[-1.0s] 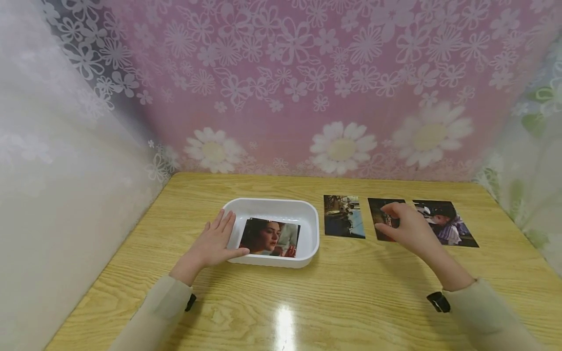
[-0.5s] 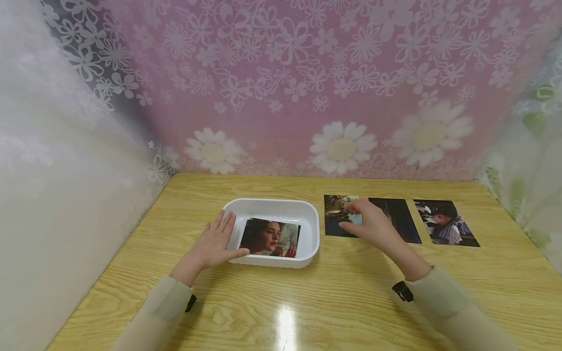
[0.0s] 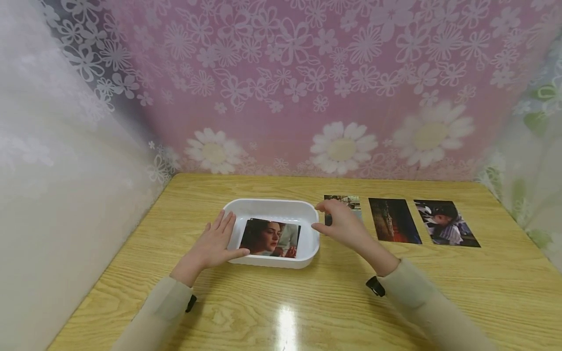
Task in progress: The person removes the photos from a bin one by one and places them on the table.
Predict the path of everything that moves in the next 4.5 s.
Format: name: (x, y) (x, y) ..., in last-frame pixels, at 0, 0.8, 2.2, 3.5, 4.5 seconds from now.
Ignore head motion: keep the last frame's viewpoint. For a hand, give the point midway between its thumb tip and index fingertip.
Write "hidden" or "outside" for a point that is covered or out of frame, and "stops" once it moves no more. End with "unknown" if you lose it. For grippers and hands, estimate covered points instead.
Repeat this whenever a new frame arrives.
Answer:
photo of a woman's face: (270, 238) (270, 238) (267, 237) (335, 209) (356, 271)
right hand: (319, 218) (293, 229) (286, 232) (371, 218) (386, 288)

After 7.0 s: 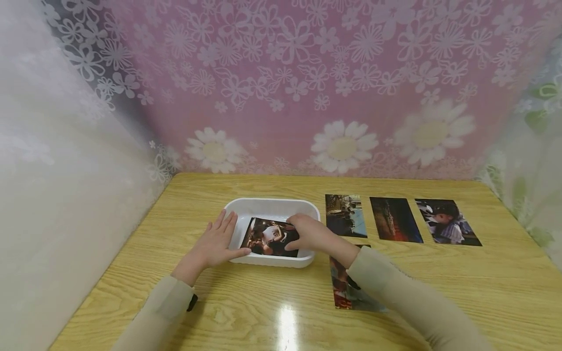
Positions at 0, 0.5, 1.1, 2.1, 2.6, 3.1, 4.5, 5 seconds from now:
photo of an embracing couple with white T-shirt: (271, 238) (271, 237) (270, 236) (269, 232) (273, 220) (327, 208) (418, 276) (417, 279)
right hand: (292, 234) (290, 240) (292, 243) (297, 221) (308, 215) (363, 219) (452, 297) (450, 301)

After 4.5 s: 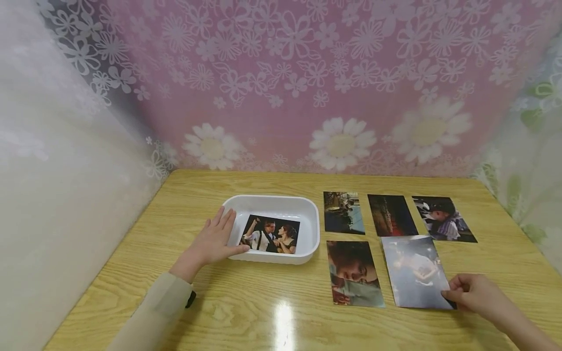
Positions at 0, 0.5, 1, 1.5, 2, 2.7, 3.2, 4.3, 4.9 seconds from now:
right hand: (448, 292) (446, 297) (446, 295) (416, 258) (345, 228) (293, 230) (288, 237) (290, 223) unknown

